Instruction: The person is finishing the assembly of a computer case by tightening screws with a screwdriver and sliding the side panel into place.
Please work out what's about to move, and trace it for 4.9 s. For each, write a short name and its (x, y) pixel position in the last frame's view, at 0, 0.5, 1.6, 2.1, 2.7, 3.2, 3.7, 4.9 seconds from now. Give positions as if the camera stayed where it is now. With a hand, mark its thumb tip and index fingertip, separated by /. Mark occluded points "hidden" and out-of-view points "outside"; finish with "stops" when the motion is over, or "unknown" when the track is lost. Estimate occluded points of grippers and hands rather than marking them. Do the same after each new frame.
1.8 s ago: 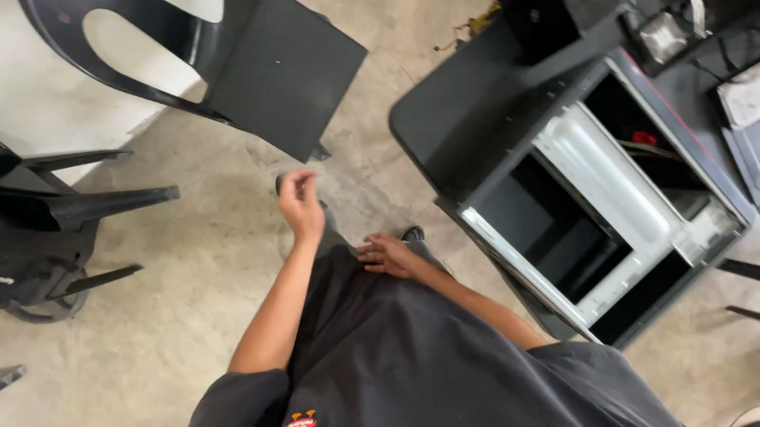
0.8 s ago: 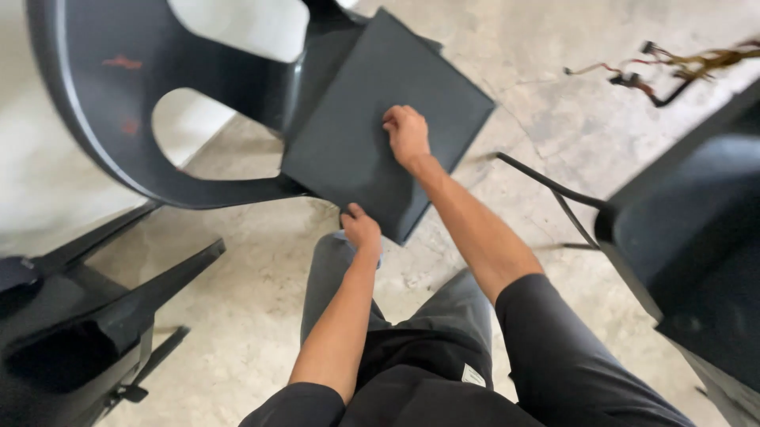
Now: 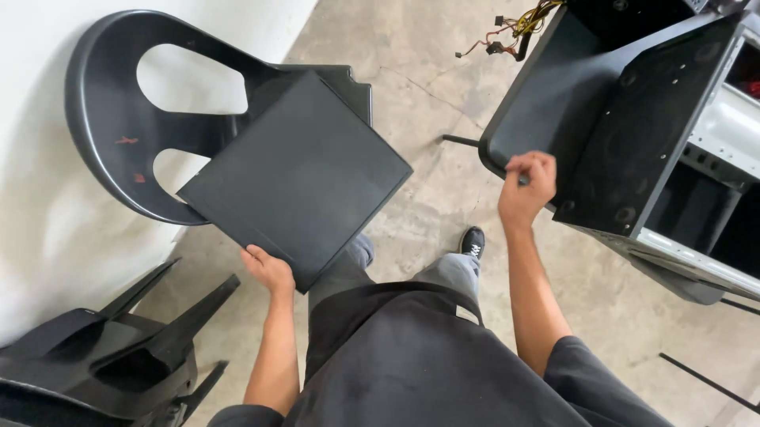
dark gray case side panel: (297, 180) (337, 203) outside outside outside outside outside outside
left hand: (251, 244)/(239, 242) (266, 258)/(269, 254) outside outside (751, 89)/(715, 68) (750, 66)/outside outside outside
right hand: (519, 156)/(511, 170) (480, 265)/(481, 260) outside outside (737, 292)/(743, 292) outside/(753, 277) outside outside

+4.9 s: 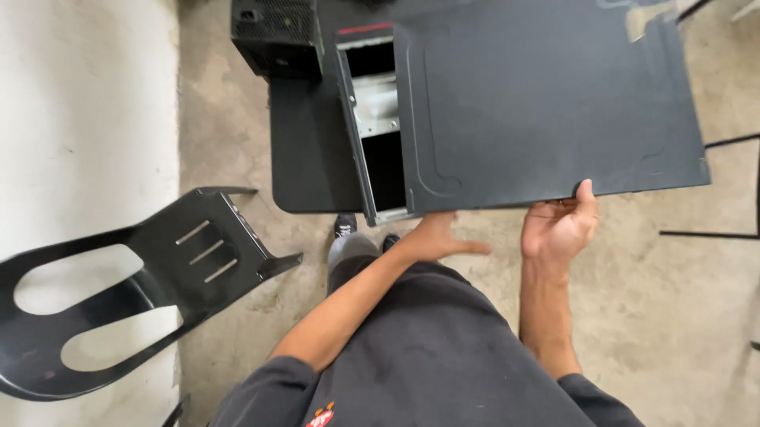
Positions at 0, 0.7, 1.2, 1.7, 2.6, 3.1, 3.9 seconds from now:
dark gray case side panel: (546, 101) (474, 105) (462, 101) (456, 99) (454, 101) (457, 109) (441, 116)
left hand: (493, 250)/(478, 197) (420, 52)/(418, 20) (415, 52)/(424, 20) (426, 64)/(422, 23) (407, 118)/(374, 62) (401, 218)/(373, 170) (355, 219)/(321, 175)
right hand: (594, 178)/(585, 169) (517, 178)/(517, 175) (505, 181)/(499, 173) (507, 182)/(500, 173) (556, 177)/(586, 144) (543, 183)/(562, 153) (517, 184)/(557, 138)

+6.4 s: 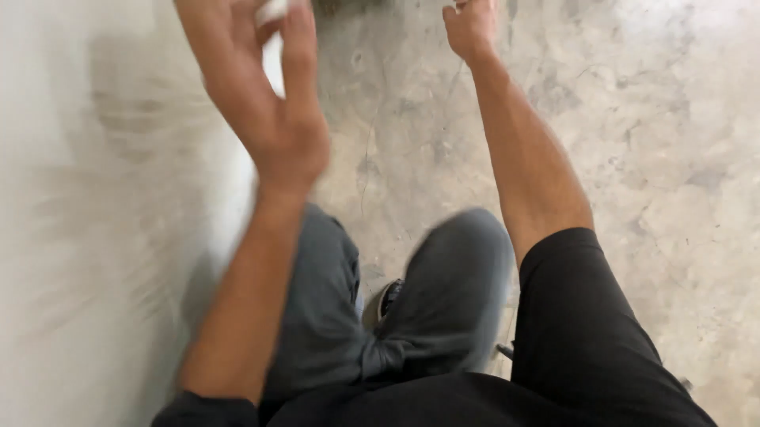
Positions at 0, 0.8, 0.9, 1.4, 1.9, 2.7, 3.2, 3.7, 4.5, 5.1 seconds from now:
left hand: (312, 39)/outside (351, 156)/(343, 115) (349, 155)/(343, 115) (369, 133)/(366, 106) (401, 305)/(396, 273) unknown
right hand: (438, 22)/outside (441, 31)/(435, 35) (442, 35)/(432, 34) outside/(436, 11) outside unknown

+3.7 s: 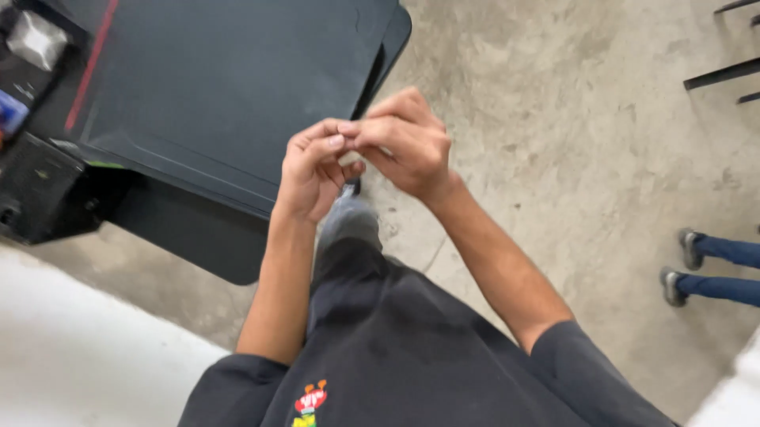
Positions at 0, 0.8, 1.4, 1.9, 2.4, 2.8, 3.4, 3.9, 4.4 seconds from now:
yellow-handled screwdriver: hidden hidden hidden outside (404, 217) (416, 245) (387, 240) (361, 231) (359, 229)
small silver screw: hidden hidden (417, 152) (385, 180) (348, 213) (369, 240) (351, 223) (326, 207) (326, 209)
left hand: (342, 147)/(353, 142) (339, 127)/(338, 137) (418, 155)/(414, 154) (335, 167)/(332, 159) (342, 218)/(344, 205) (368, 242)/(367, 232) (350, 225)/(352, 217) (328, 210)/(326, 202) (326, 210)/(326, 202)
right hand: (342, 149)/(354, 156) outside outside outside (423, 221)/(405, 214) (433, 249)/(418, 245) (401, 243)/(388, 246) (373, 238)/(361, 240) (372, 236)/(359, 237)

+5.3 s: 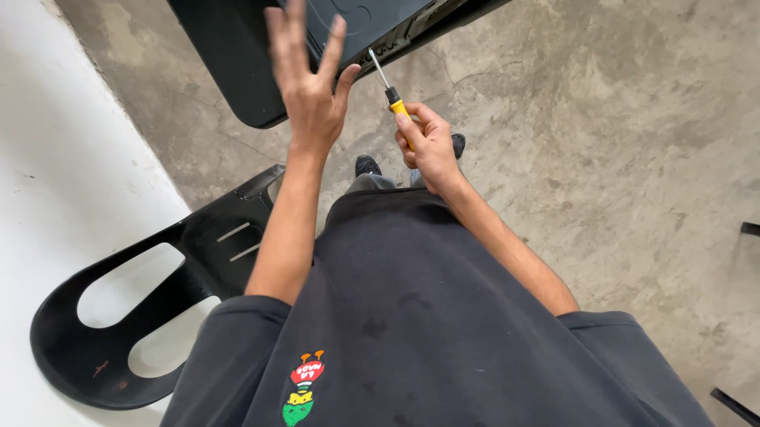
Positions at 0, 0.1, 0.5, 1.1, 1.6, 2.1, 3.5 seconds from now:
yellow-handled screwdriver: (394, 98) (394, 99) (394, 94) (397, 92) (393, 91) (390, 93) (391, 83)
left hand: (355, 62)/(335, 20) (346, 53)/(344, 24) (307, 78)/(347, 25) (353, 53)/(351, 26) (347, 55)/(344, 25) (347, 51)/(340, 23) (343, 42)/(323, 16)
right hand: (399, 115)/(391, 113) (395, 118)/(395, 109) (390, 113)/(402, 114) (404, 95)/(404, 115) (391, 104)/(399, 111) (395, 96)/(387, 113) (386, 92)/(392, 105)

